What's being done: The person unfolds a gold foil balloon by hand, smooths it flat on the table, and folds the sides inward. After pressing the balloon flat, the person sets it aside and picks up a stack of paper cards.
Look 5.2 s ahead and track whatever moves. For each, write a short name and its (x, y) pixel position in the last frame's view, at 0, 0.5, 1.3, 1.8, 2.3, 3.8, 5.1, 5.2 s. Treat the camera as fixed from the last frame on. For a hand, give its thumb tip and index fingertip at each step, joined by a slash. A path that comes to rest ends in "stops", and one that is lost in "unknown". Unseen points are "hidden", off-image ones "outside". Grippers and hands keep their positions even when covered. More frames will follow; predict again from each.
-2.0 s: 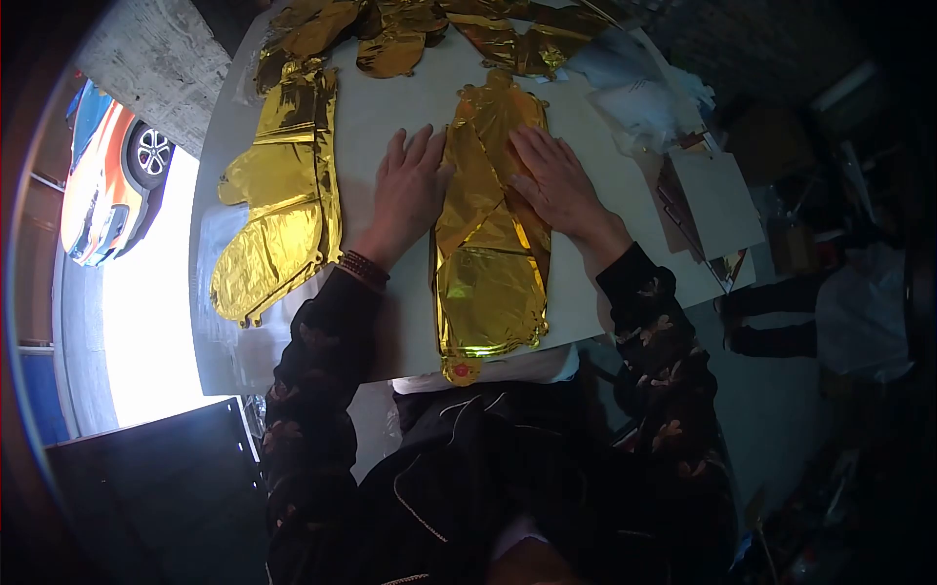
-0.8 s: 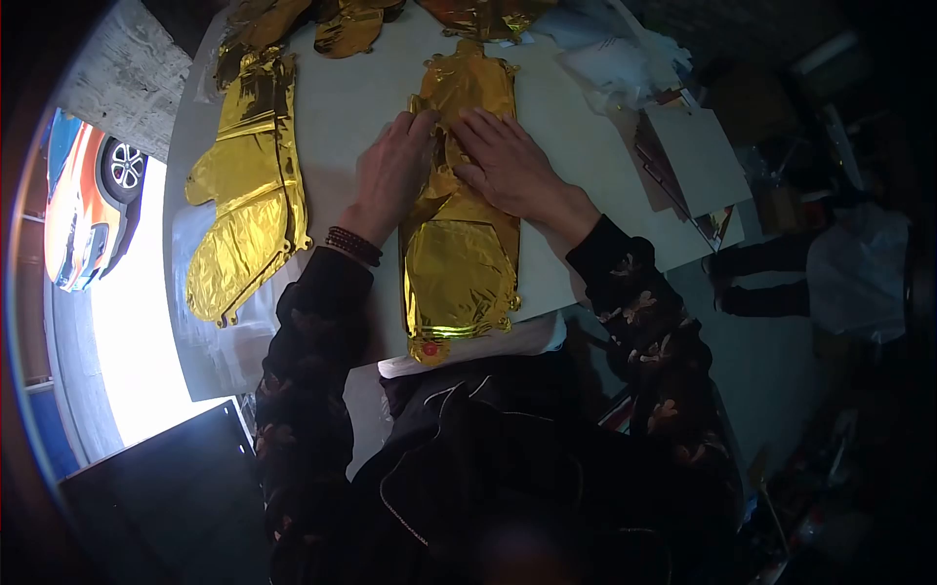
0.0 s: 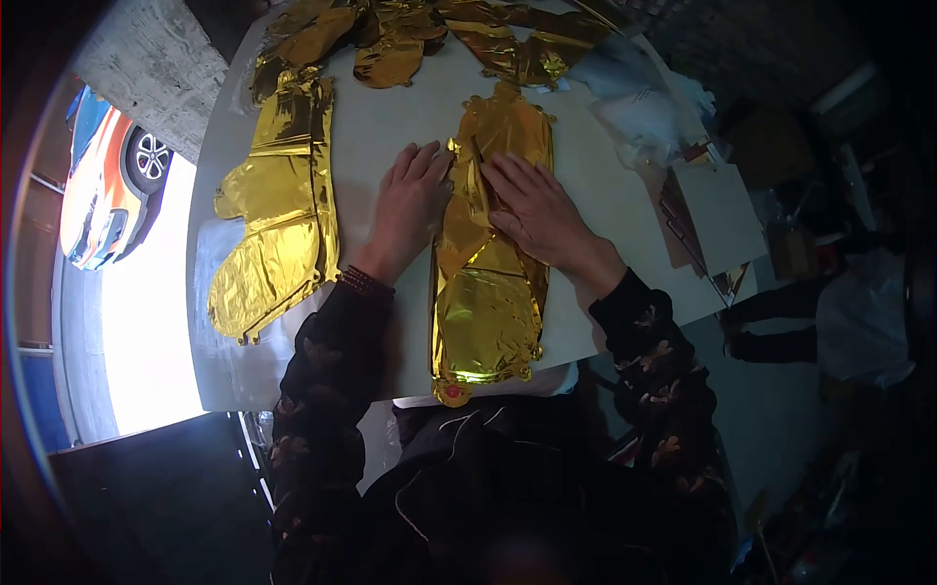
left hand: (446, 184)/(447, 150) (452, 178)/(453, 138) (463, 172)/(463, 141) (466, 174)/(465, 138) (464, 174)/(466, 139) (499, 204)/(499, 167) (506, 212)/(512, 165) (506, 212)/(512, 165)
right hand: (491, 216)/(487, 165) (486, 220)/(486, 162) (511, 213)/(527, 182) (517, 215)/(531, 216) (526, 221)/(535, 220) (526, 216)/(534, 215) (527, 184)/(537, 140) (528, 180)/(544, 135)

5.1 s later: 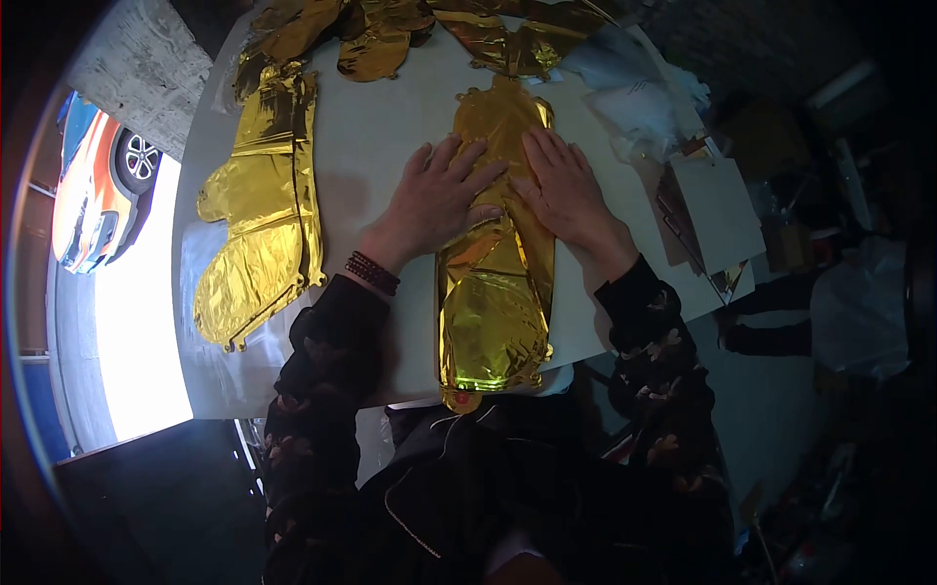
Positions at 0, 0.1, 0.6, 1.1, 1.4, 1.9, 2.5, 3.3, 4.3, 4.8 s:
gold foil balloon: (496, 241) (497, 241) (497, 243) (493, 251) (499, 251) (522, 232) stops
left hand: (496, 209)/(502, 160) (496, 210)/(502, 160) (492, 201)/(502, 159) (484, 194)/(496, 157) (481, 198)/(493, 163) (486, 195)/(497, 162) (635, 233)/(638, 201) (724, 281)/(702, 251) (709, 271)/(691, 251) (706, 271)/(694, 253)
right hand: (518, 179)/(528, 133) (519, 175)/(536, 128) (503, 181)/(511, 135) (500, 219)/(512, 165) (553, 242)/(572, 184) (699, 280)/(711, 263) (755, 244)/(767, 234) (761, 247)/(767, 267) (759, 255)/(759, 258) (773, 251)/(772, 254)

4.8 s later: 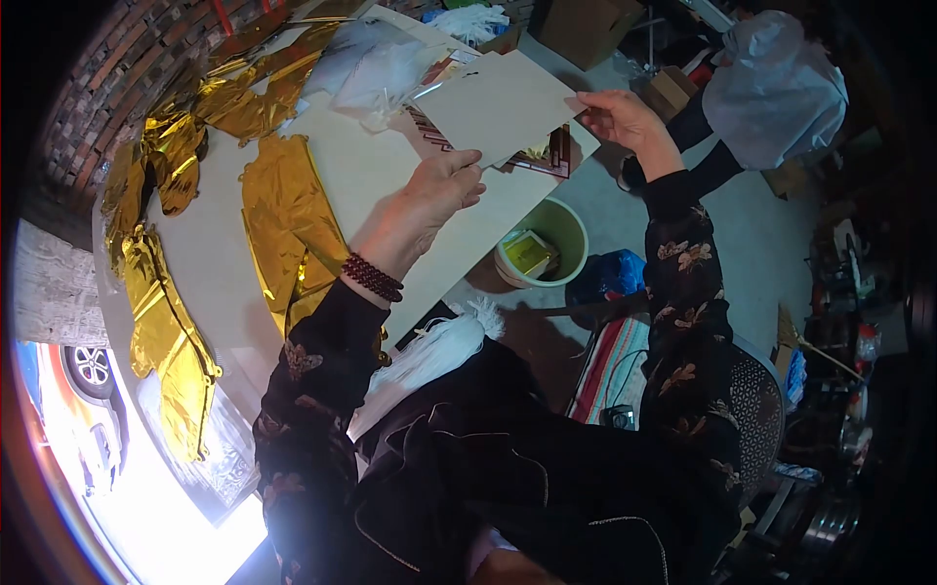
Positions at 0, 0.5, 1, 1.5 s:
grey-backed paper card: (498, 105) (513, 103) (506, 128) (437, 146)
left hand: (479, 166)/(476, 157) (464, 156)/(467, 158) (440, 157)/(425, 150) (389, 129)/(377, 129)
right hand: (577, 96)/(581, 100) (592, 123)/(591, 125) (594, 164)/(594, 169) (518, 216)/(524, 218)

